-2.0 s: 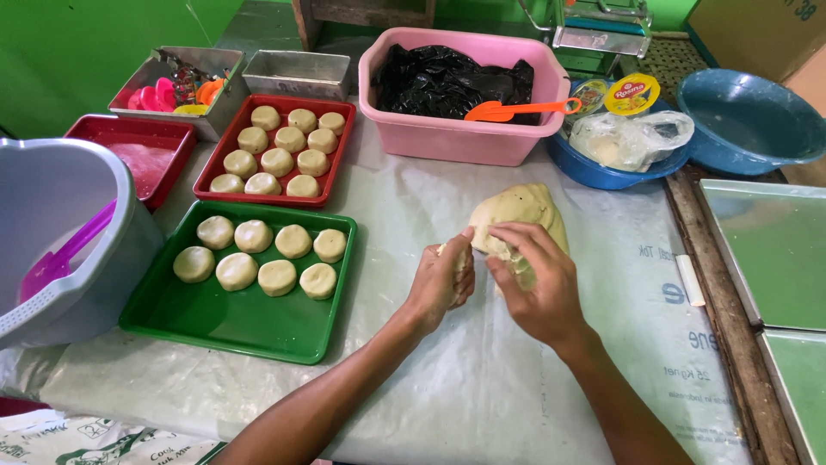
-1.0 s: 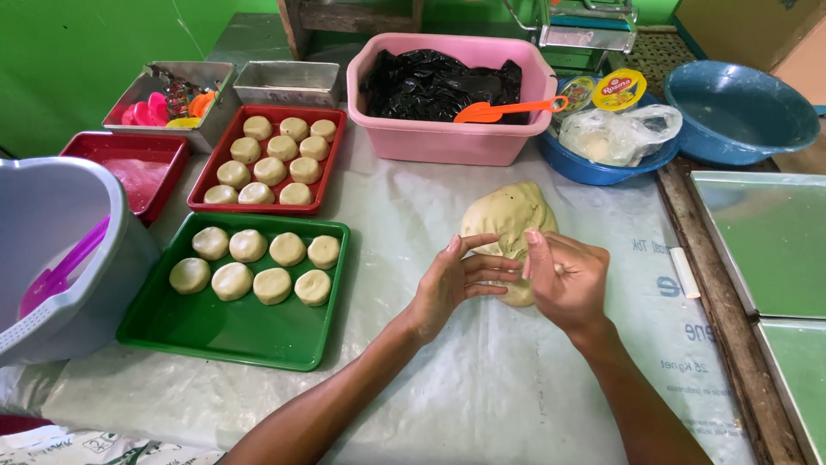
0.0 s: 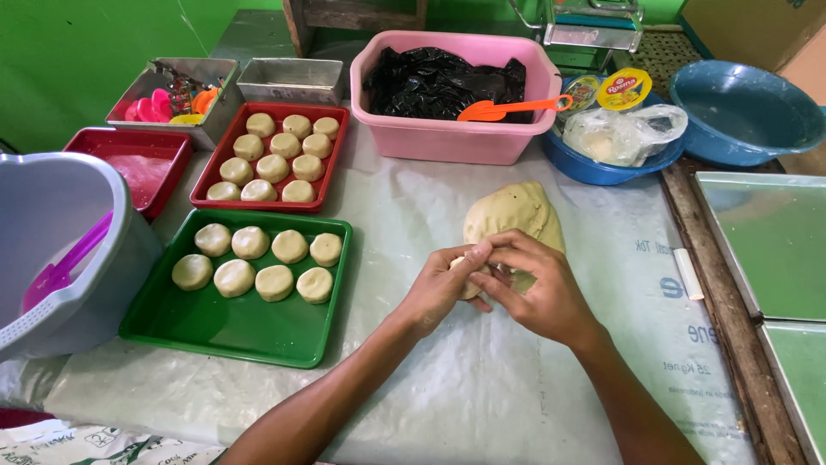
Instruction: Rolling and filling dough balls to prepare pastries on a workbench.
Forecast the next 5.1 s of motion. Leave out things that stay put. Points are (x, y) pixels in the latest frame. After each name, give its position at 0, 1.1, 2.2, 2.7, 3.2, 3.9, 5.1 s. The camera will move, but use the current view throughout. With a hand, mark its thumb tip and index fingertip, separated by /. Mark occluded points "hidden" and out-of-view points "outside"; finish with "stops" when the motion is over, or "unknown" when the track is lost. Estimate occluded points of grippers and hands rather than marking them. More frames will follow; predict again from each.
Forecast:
small dough ball: (467, 278) (468, 276) (454, 269) (454, 269) (441, 264) (542, 280) (434, 272)
left hand: (487, 241)/(503, 260) (466, 231)/(470, 286) (472, 242)/(469, 261) (471, 253)/(482, 243) (462, 220)/(447, 279) (461, 243)/(529, 264) (382, 218)/(415, 179)
right hand: (474, 279)/(473, 264) (470, 285)/(459, 270) (526, 252)/(512, 228) (520, 256)/(514, 240) (486, 253)/(479, 241) (526, 253)/(513, 271) (438, 257)/(431, 220)

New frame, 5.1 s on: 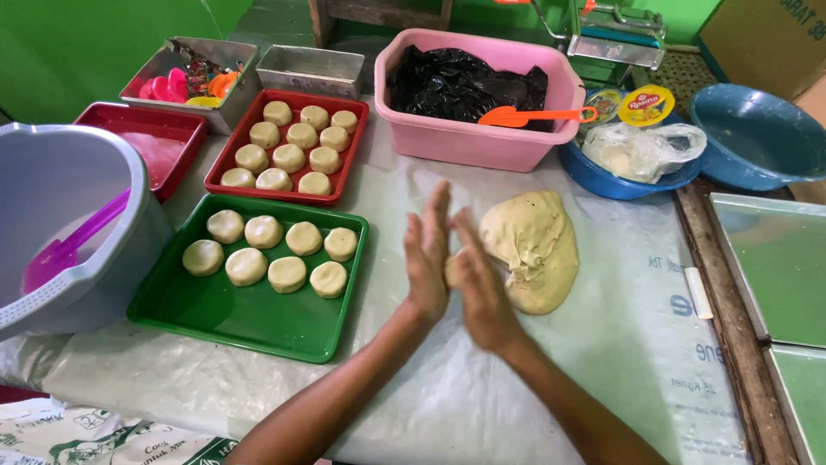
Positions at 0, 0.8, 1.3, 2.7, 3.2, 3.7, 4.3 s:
small dough ball: (454, 271) (457, 272) hidden (525, 289) (497, 275) (469, 276) (533, 292)
left hand: (407, 214)/(438, 177) (449, 235)/(419, 157) (557, 372)/(532, 222) (564, 350)/(538, 229) (509, 259)/(469, 189) (453, 251)/(440, 175) (571, 380)/(551, 226)
right hand: (462, 257)/(454, 219) (484, 263)/(445, 236) (527, 251)/(512, 207) (570, 240)/(518, 196) (547, 279)/(500, 199) (486, 270)/(455, 236) (553, 221)/(528, 205)

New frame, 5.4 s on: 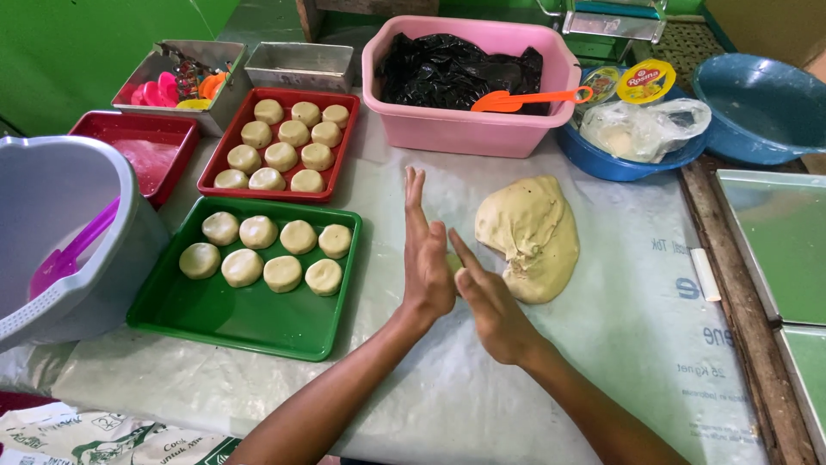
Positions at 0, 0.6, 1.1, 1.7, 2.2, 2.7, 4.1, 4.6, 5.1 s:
small dough ball: (453, 267) (485, 277) (530, 280) (479, 230) (479, 241) (487, 246) (493, 246) (478, 248) (474, 251)
left hand: (440, 223)/(421, 170) (497, 312)/(482, 188) (551, 328)/(522, 220) (490, 226)/(489, 224) (493, 230)/(467, 204) (514, 254)/(480, 211) (492, 233)/(478, 203) (506, 255)/(500, 213) (507, 277)/(491, 216)
right hand: (464, 277)/(449, 230) (510, 254)/(460, 233) (600, 238)/(548, 170) (477, 270)/(490, 197) (466, 265)/(477, 208) (490, 245)/(486, 230) (470, 271)/(481, 213) (469, 258)/(474, 226) (466, 263)/(460, 244)

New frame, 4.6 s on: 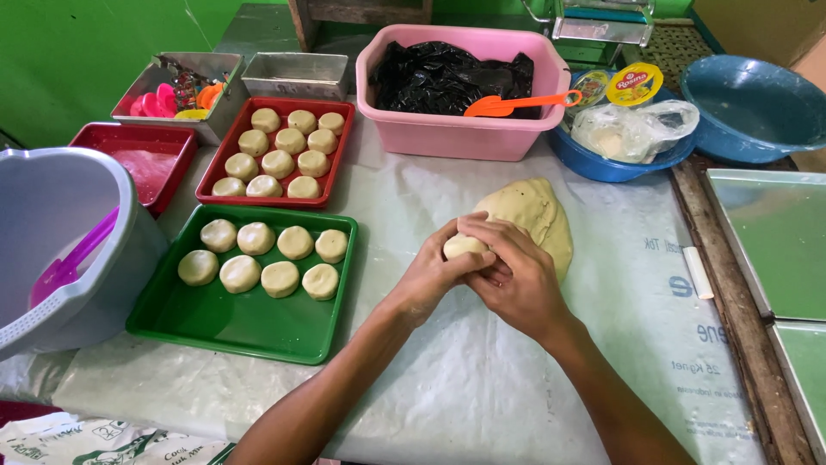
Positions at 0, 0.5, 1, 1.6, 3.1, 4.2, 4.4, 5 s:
small dough ball: (466, 251) (462, 254) (462, 254) (460, 254) (459, 254) (484, 231) (469, 233) (469, 236)
left hand: (493, 257)/(487, 215) (496, 278)/(479, 219) (493, 277)/(475, 219) (494, 281)/(475, 221) (492, 273)/(468, 214) (474, 235)/(476, 209) (475, 228)/(482, 219) (485, 231)/(481, 225)
right hand: (456, 261)/(460, 229) (454, 266)/(447, 247) (455, 268)/(450, 244) (447, 277)/(439, 242) (450, 274)/(443, 244) (498, 227)/(484, 228) (486, 233)/(476, 241) (461, 260)/(479, 217)

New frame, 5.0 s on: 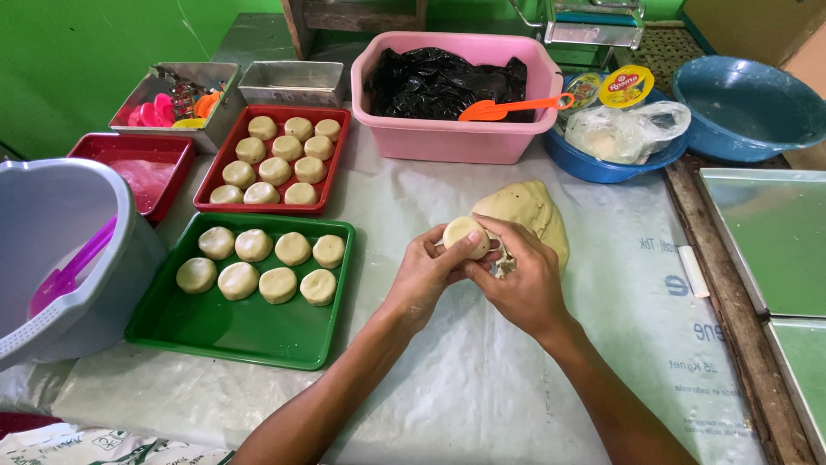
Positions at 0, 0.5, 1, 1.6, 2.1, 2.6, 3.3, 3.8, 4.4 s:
small dough ball: (466, 238) (472, 247) (466, 248) (476, 255) (473, 251) (474, 254) (474, 256) (474, 257) (483, 253)
left hand: (481, 233)/(478, 226) (490, 254)/(460, 217) (479, 232)/(458, 206) (494, 258)/(471, 213) (477, 241)/(456, 215) (487, 255)/(468, 218) stops
right hand: (458, 262)/(475, 219) (466, 266)/(460, 223) (461, 272)/(456, 220) (456, 274)/(457, 226) (459, 270)/(458, 226) (461, 274)/(452, 222) (466, 265)/(459, 233) (463, 275)/(464, 238) (471, 264)/(470, 232)

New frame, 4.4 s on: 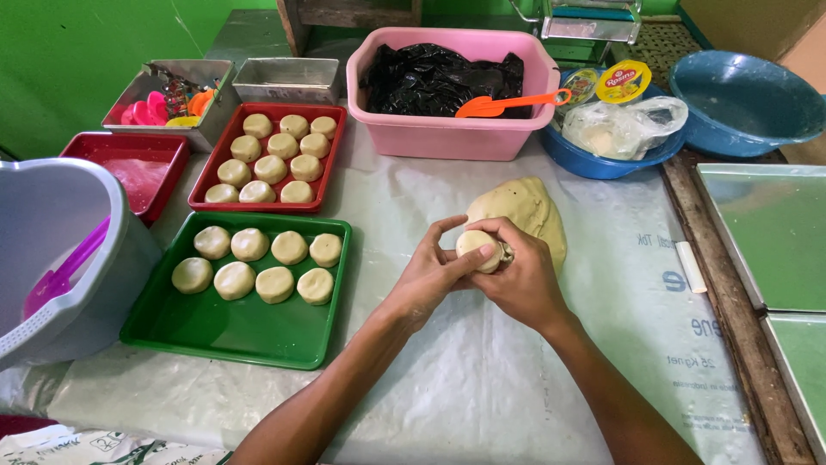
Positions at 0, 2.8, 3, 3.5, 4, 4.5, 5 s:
small dough ball: (479, 251) (455, 248) (456, 248) (458, 248) (456, 247) (452, 246) (471, 251)
left hand: (486, 250)/(464, 221) (483, 247)/(463, 219) (480, 246)/(462, 219) (481, 247)/(462, 218) (478, 247)/(462, 220) (461, 234)/(445, 212) (480, 256)/(450, 212)

